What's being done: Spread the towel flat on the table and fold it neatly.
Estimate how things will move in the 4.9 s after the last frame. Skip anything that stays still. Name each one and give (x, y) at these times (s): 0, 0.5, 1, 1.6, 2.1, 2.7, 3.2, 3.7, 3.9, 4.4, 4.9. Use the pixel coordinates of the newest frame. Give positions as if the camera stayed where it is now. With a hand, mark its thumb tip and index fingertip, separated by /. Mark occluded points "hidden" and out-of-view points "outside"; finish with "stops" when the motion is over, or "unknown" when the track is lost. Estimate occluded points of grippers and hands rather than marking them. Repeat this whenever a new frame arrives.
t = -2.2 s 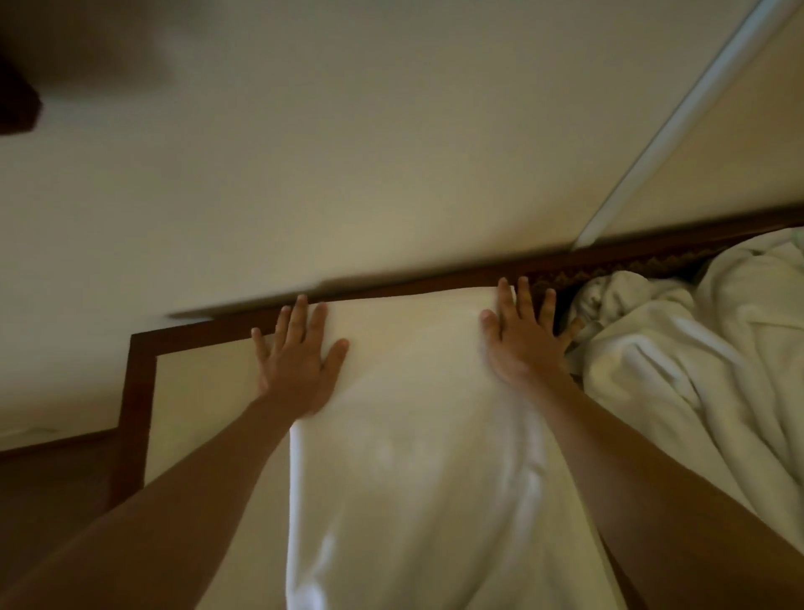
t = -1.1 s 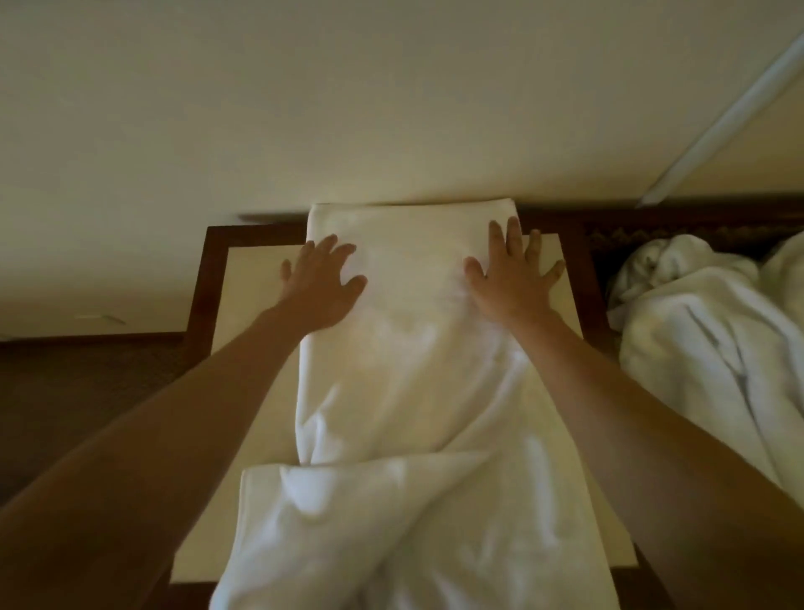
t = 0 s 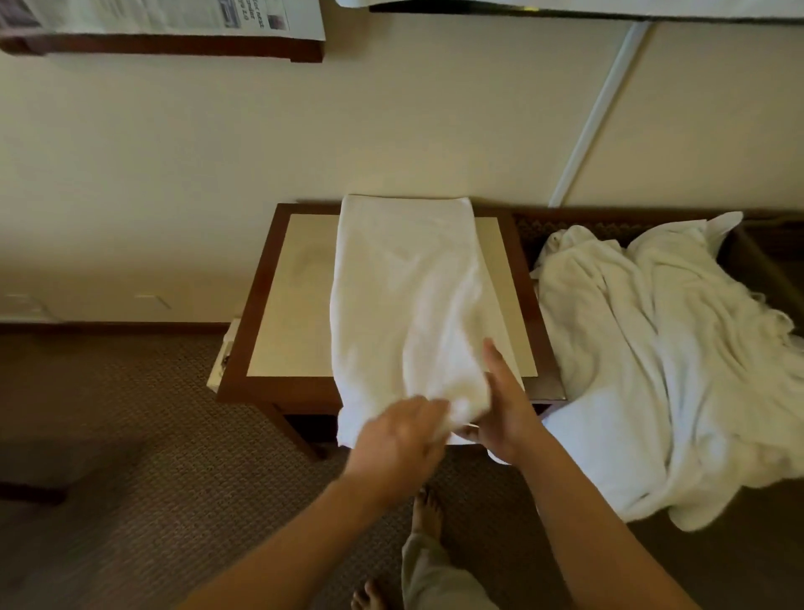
white hotel towel with gold lettering: (408, 327) (421, 338) (421, 328) (415, 331) (414, 331) (412, 332) (410, 328) (411, 319) (410, 316) (412, 308) (411, 309)
left hand: (445, 435)/(446, 402) (336, 409)/(315, 412) (347, 415)/(345, 413) (323, 392)/(330, 397) (324, 387)/(319, 393) (321, 411)/(308, 404) (324, 388)/(315, 376) (332, 338)/(323, 348) (334, 323)/(327, 334) (344, 302)/(331, 323) (336, 285)/(329, 305)
right hand: (477, 347)/(448, 371) (494, 406)/(490, 398) (497, 397)/(489, 395) (510, 404)/(505, 417) (494, 413)/(492, 429) (492, 417)/(501, 420) (513, 410)/(512, 401) (494, 344)/(498, 361) (484, 329)/(492, 349) (488, 301)/(489, 322) (487, 294)/(487, 305)

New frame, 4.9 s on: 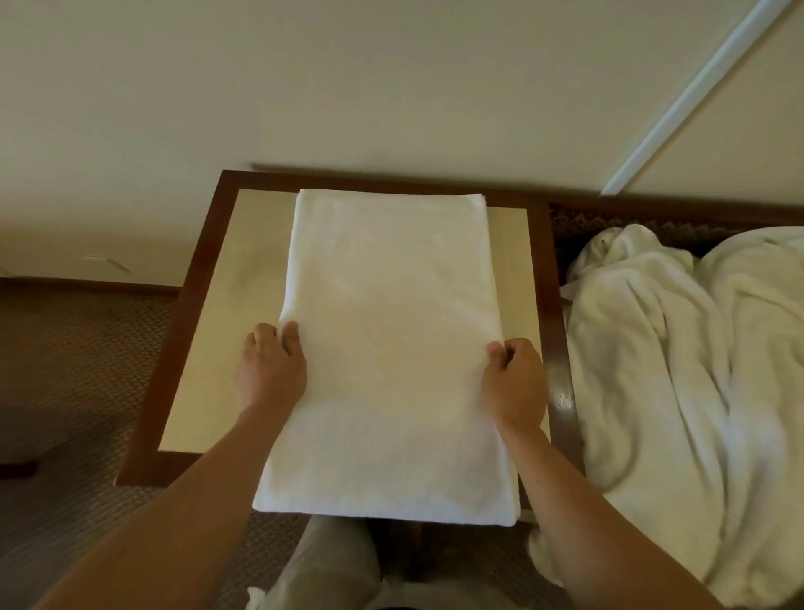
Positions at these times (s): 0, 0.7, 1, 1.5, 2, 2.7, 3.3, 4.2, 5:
white hotel towel with gold lettering: (391, 358) (389, 350) (392, 355) (393, 358) (391, 356) (390, 363) (391, 362) (392, 297) (381, 323)
left hand: (286, 322)/(278, 344) (276, 308)/(261, 308) (362, 317)/(349, 280) (331, 360)/(314, 320) (266, 408)/(267, 402) (264, 460)/(262, 465) (332, 424)/(300, 382) (364, 204)/(346, 177) (354, 345)/(354, 317)
right hand: (499, 342)/(497, 357) (500, 323)/(514, 303) (425, 317)/(442, 280) (466, 347)/(481, 312) (485, 413)/(509, 395) (514, 476)/(517, 485) (483, 431)/(514, 392) (445, 209)/(474, 184) (412, 346)/(425, 305)

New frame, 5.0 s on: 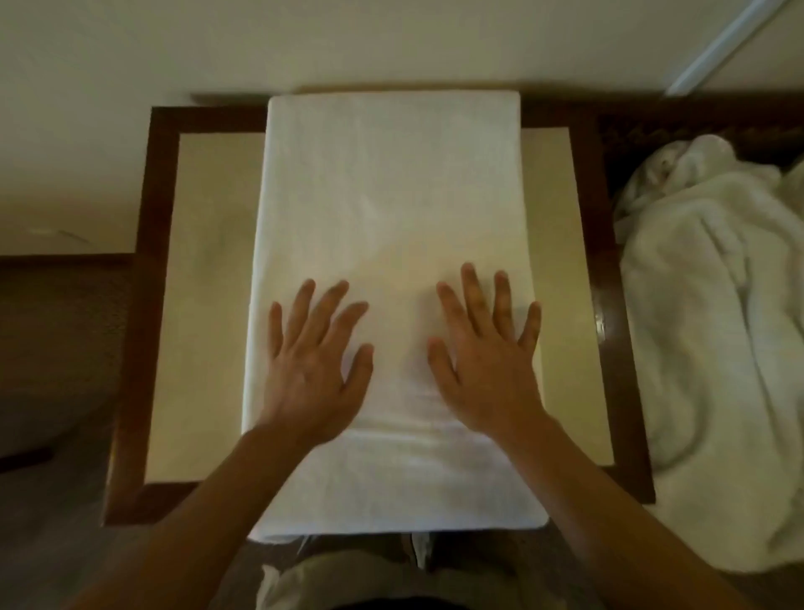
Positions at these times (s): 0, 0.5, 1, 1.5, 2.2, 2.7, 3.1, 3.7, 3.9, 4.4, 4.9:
white hotel towel with gold lettering: (394, 314) (397, 353) (396, 379) (400, 360) (399, 463) (389, 509) (390, 421) (395, 295) (395, 289) (390, 330) (385, 347)
left hand: (363, 346)/(358, 307) (223, 556)/(226, 543) (240, 536)/(269, 522) (270, 534)/(275, 519) outside outside (177, 552)/(185, 529) (259, 301)/(245, 282) (257, 295)/(237, 276) (242, 430)/(233, 404) (250, 544)/(259, 467)
right hand: (436, 340)/(448, 283) (577, 492)/(579, 491) (535, 531)/(541, 560) (517, 541)/(520, 501) outside outside (581, 570)/outside (533, 308)/(537, 295) (522, 297)/(534, 283) (514, 439)/(549, 419) (493, 542)/(502, 485)

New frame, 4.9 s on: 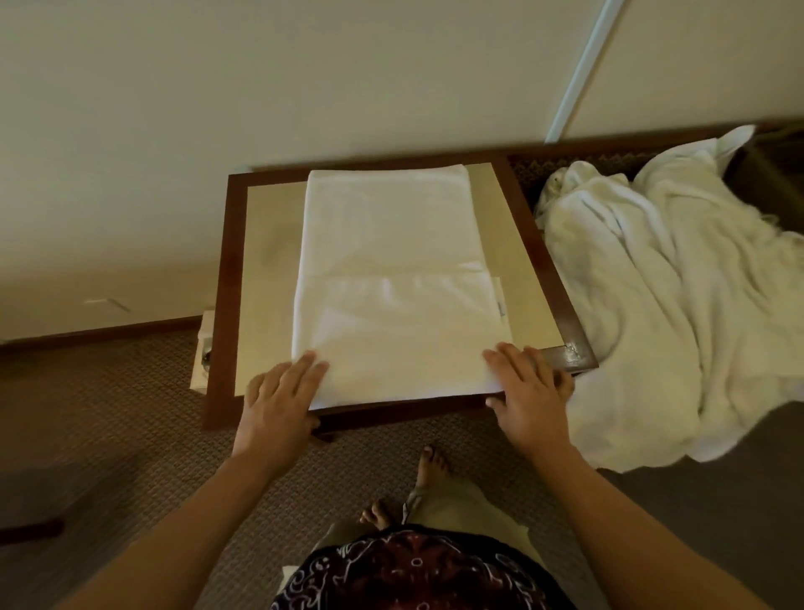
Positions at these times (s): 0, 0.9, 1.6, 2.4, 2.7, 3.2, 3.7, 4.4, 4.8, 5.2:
white hotel towel with gold lettering: (396, 287) (389, 261) (386, 268) (377, 297) (393, 316) (613, 424) outside outside outside outside
left hand: (312, 438)/(318, 370) (285, 190)/(293, 214) (341, 218)/(331, 197) (338, 269)/(316, 275) (376, 284)/(350, 271) (619, 381)/(607, 339) outside outside outside outside
right hand: (492, 409)/(489, 360) (493, 207)/(484, 208) (480, 250)/(491, 246) (425, 275)/(450, 296) (415, 312)/(426, 325) (679, 459)/(697, 479) outside outside outside outside

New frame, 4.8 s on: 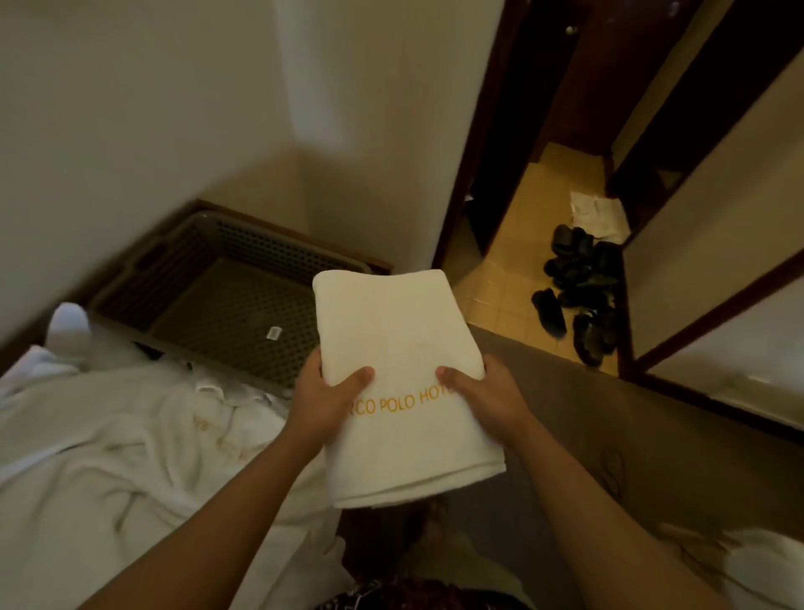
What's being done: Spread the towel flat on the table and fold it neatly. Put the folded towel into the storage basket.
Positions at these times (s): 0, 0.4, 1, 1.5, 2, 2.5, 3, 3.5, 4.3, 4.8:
white hotel towel with gold lettering: (404, 381) (281, 304) (257, 319) (257, 325) (267, 315) (269, 305) (247, 314) stops
white hotel towel with gold lettering: (144, 484) (144, 484) (144, 484) (144, 484) (144, 484) (144, 484) (144, 484) (123, 510) (238, 543) outside
left hand: (369, 369)/(346, 348) (244, 298)/(211, 300) (276, 332)/(238, 353) (283, 340)/(240, 356) (287, 340)/(249, 338) (284, 323)/(267, 320) (135, 441)/(116, 438) outside (217, 603)/(175, 528) outside
right hand: (439, 371)/(456, 362) (295, 270)/(306, 265) (302, 292)/(311, 290) (299, 304)/(304, 306) (321, 306)/(309, 279) (301, 324)/(279, 312) (197, 385)/(166, 383) (96, 445)/(73, 432) (222, 533)/(203, 529) outside

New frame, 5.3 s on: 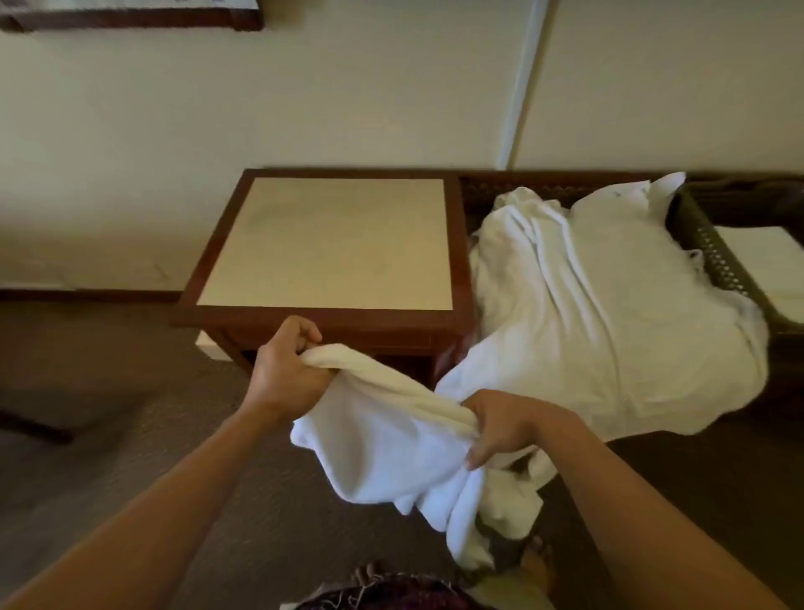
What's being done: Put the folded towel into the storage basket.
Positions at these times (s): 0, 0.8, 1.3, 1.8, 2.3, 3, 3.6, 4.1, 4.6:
white hotel towel with gold lettering: (408, 447) (262, 376) (308, 434) (338, 421) (261, 491) (253, 472) (297, 443) (273, 491) (258, 496)
left hand: (332, 361)/(318, 350) (100, 353)/(95, 350) (288, 380)/(302, 357) (277, 422)/(286, 434) (301, 417)/(311, 413) (269, 375)/(277, 317) (241, 396)/(253, 390) (280, 425)/(299, 421) (253, 399)/(252, 381)
right hand: (462, 465)/(454, 443) (420, 349)/(432, 362) (297, 384)/(287, 361) (376, 299)/(390, 269) (275, 406)/(260, 327) (243, 433)/(250, 423) (294, 390)/(305, 384) (293, 433)/(296, 398) (299, 402)/(297, 405)

